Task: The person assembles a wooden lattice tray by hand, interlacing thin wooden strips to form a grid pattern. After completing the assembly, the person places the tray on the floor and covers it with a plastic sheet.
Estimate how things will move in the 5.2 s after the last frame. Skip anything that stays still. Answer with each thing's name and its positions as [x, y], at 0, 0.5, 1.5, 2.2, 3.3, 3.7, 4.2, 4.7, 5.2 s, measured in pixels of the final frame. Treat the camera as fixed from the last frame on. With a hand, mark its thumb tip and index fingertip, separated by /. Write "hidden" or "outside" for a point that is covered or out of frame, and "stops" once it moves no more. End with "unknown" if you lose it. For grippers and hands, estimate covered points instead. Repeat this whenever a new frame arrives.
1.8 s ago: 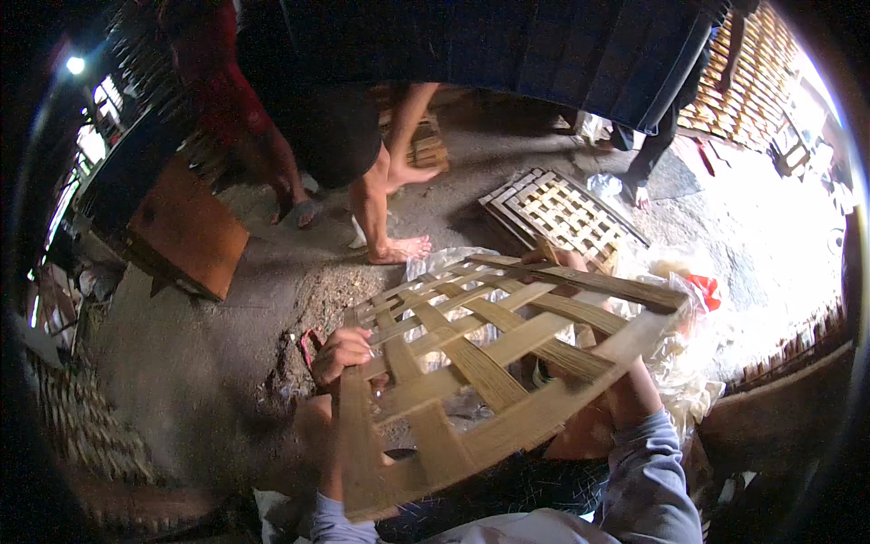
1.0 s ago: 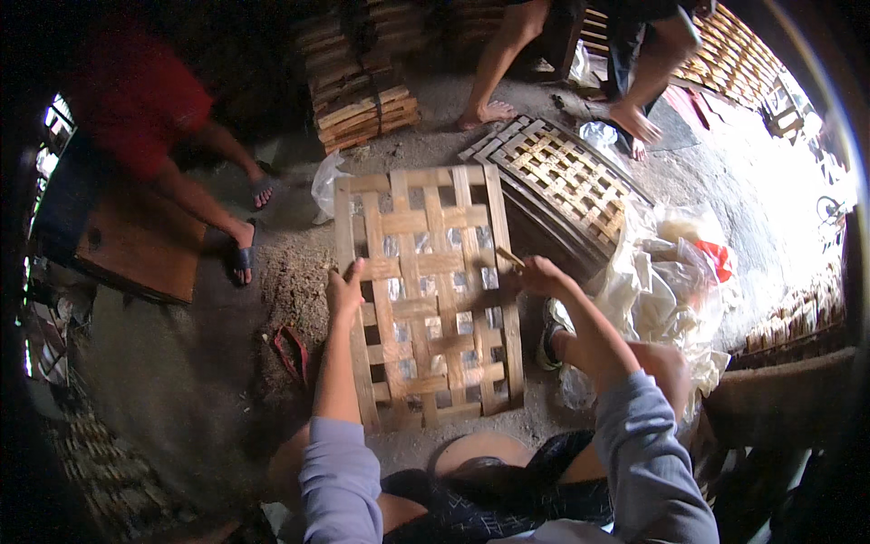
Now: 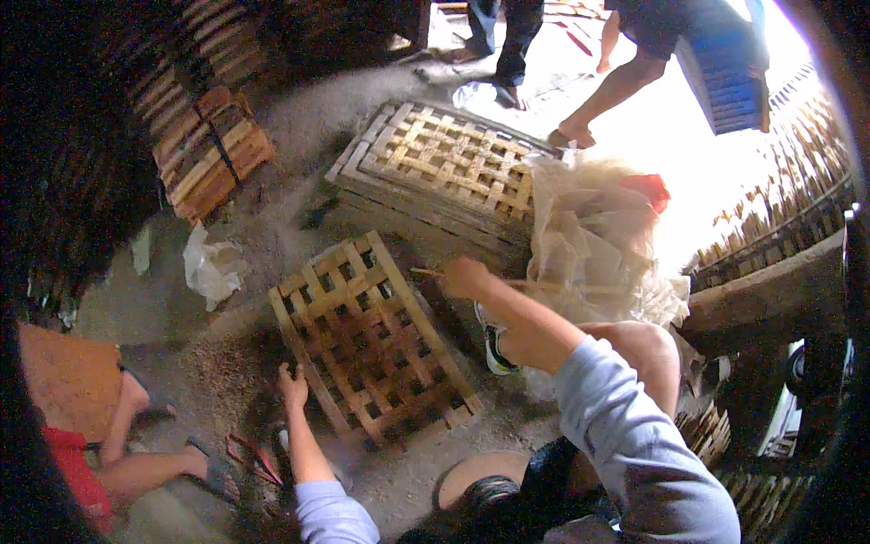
thin wooden strip: [537, 284] [591, 302] hidden hidden [641, 454] [641, 454] hidden hidden hidden
woven lattice tray with grey frame: [459, 159] [459, 159] [459, 159] [468, 156] [477, 167] [503, 183] [511, 185] [505, 185] [489, 188]
translucent plastic sheet: [560, 231] [560, 231] [560, 231] [560, 231] [560, 231] [560, 231] [560, 231] [525, 289] [378, 388]
left hand: [301, 362]/[286, 359] [170, 388]/[167, 370] [257, 487]/[277, 484] [316, 489]/[302, 464] [315, 480]/[304, 457] [324, 476]/[315, 452] [388, 449]/[366, 411] [440, 323]/[432, 315] [209, 297]/[204, 290]
right hand: [450, 283]/[452, 278] [531, 291]/[527, 276] [569, 351]/[570, 354] [513, 237]/[516, 228] [541, 228]/[544, 210] [578, 233]/[571, 215] [574, 240]/[566, 220] [574, 240]/[574, 220] [566, 251]/[574, 220]

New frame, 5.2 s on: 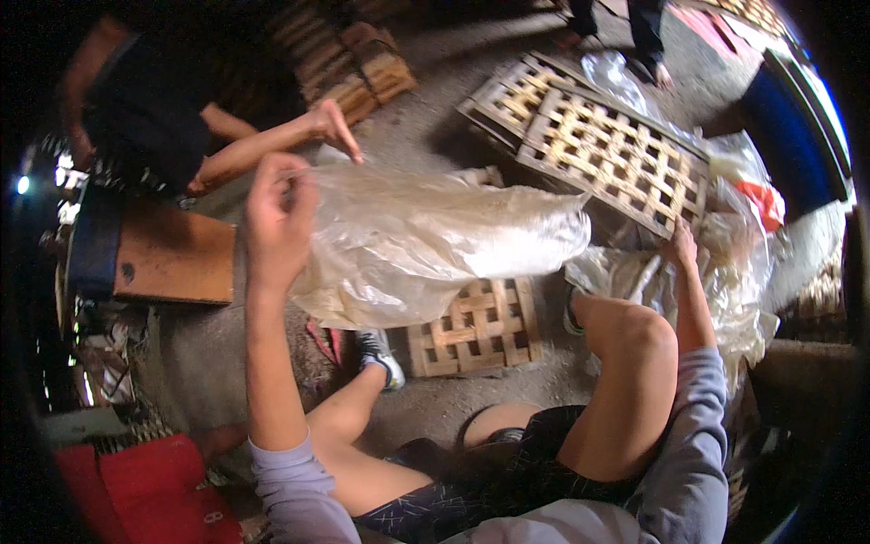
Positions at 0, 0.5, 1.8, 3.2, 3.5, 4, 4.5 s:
woven lattice tray with grey frame: [614, 152] [630, 164] stops
translucent plastic sheet: [421, 242] [398, 231] [464, 318] [439, 291] [446, 323] [388, 395] [416, 353]
left hand: [328, 163]/[326, 158] [384, 54]/[407, 9] [438, 302]/[417, 285] [392, 284]/[382, 266] [408, 288]/[400, 262] [335, 304]/[326, 289] [384, 300]/[371, 284]
right hand: [676, 239]/[691, 211] [477, 181]/[490, 175] [547, 240]/[546, 127] [552, 221]/[538, 184] [548, 196]/[553, 118] [810, 155]/[820, 156] [730, 139]/[716, 132]

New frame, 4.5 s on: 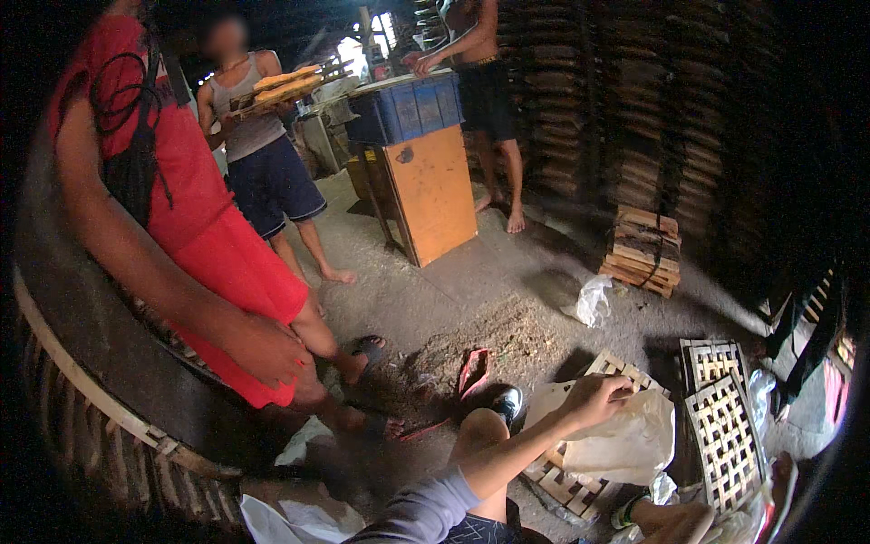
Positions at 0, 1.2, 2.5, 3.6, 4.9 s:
translucent plastic sheet: [618, 438] [686, 436] [720, 431] [658, 428] [656, 439]
left hand: [628, 400]/[631, 387] [639, 397]/[642, 388] [617, 394]/[606, 394] [637, 444]/[652, 392] [624, 428]/[639, 415]

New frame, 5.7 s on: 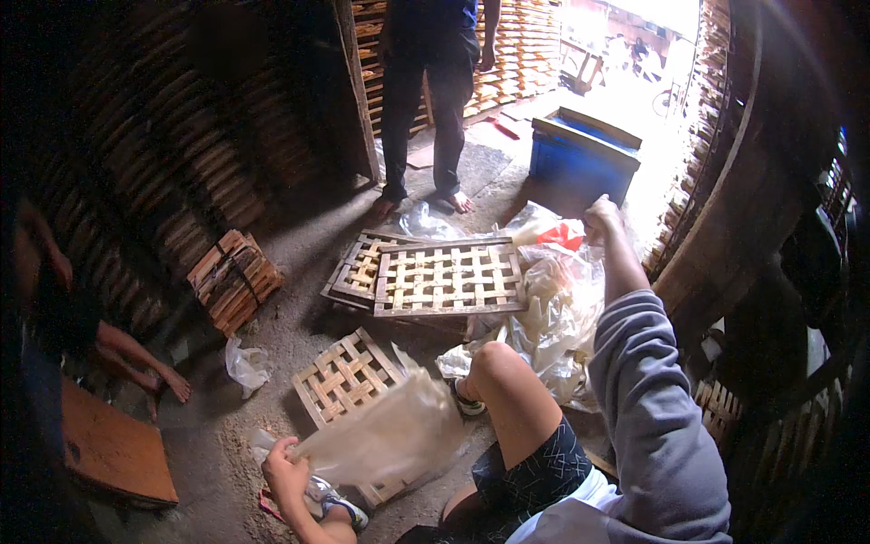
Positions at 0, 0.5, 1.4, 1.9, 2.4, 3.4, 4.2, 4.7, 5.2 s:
translucent plastic sheet: [381, 435] [374, 445] [348, 390] [349, 403] [302, 369] [293, 363] [347, 398] [366, 407] [373, 410]
left hand: [295, 459]/[289, 440] [316, 419]/[304, 404] [297, 431]/[287, 422] [291, 425]/[286, 410] [207, 335]/[205, 326] [231, 390]/[227, 383] [271, 393]/[266, 386] [292, 391]/[288, 391] [316, 421]/[303, 429]
right hand: [573, 208]/[591, 196] [374, 435]/[330, 386] [364, 400]/[327, 343] [367, 344]/[361, 341] [324, 253]/[319, 245] [348, 275]/[342, 264] [358, 301]/[363, 299] [357, 319]/[361, 318] [418, 365]/[426, 362]

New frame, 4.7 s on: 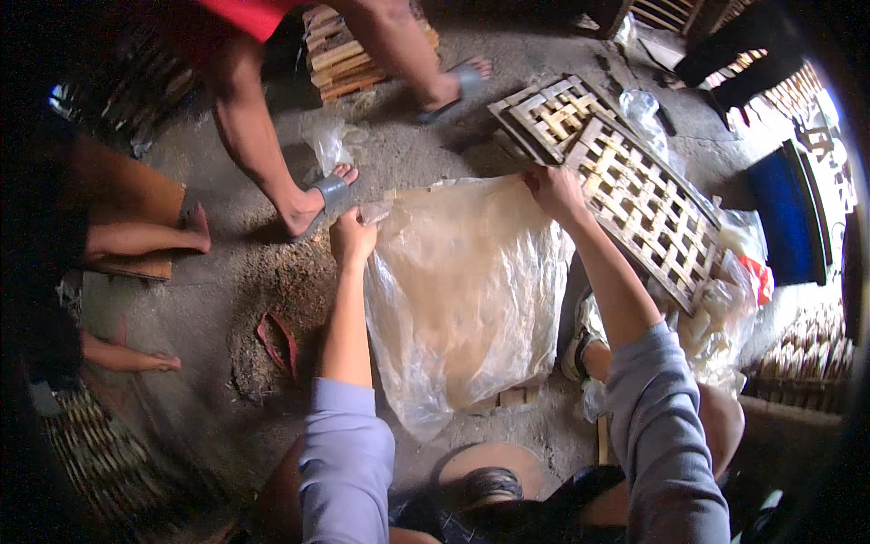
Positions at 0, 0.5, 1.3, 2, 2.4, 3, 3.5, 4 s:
translucent plastic sheet: [462, 292] [459, 286] [454, 288] [452, 284] [484, 305] stops
left hand: [374, 214]/[368, 210] [381, 262]/[358, 258] [376, 354]/[376, 356] [371, 355]/[367, 352] [402, 270]/[427, 249] [513, 343]/[546, 302] [397, 386]/[388, 396] [435, 414]/[432, 390]
right hand: [527, 176]/[530, 176] [548, 274]/[554, 272] [529, 330]/[533, 331] [531, 336]/[538, 330] [496, 277]/[498, 243] [480, 352]/[526, 297] [657, 290]/[660, 289] [670, 342]/[690, 325]

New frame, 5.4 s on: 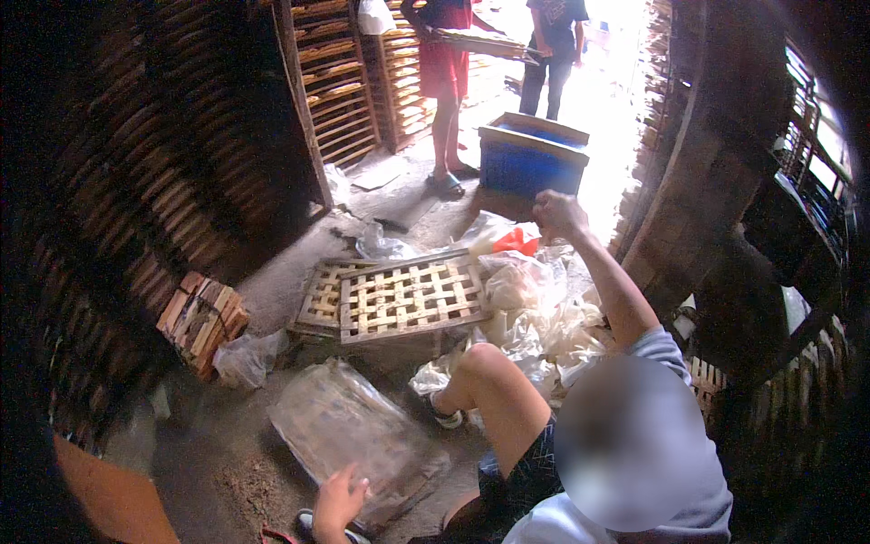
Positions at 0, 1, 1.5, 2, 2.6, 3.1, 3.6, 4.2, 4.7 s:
right hand: [540, 210]/[538, 199] [532, 179]/[545, 143] [538, 252]/[550, 207] [465, 395]/[454, 361] [466, 394]/[456, 363] [464, 395]/[455, 364] [464, 394]/[454, 364] [461, 394]/[455, 364] [527, 246]/[525, 243]

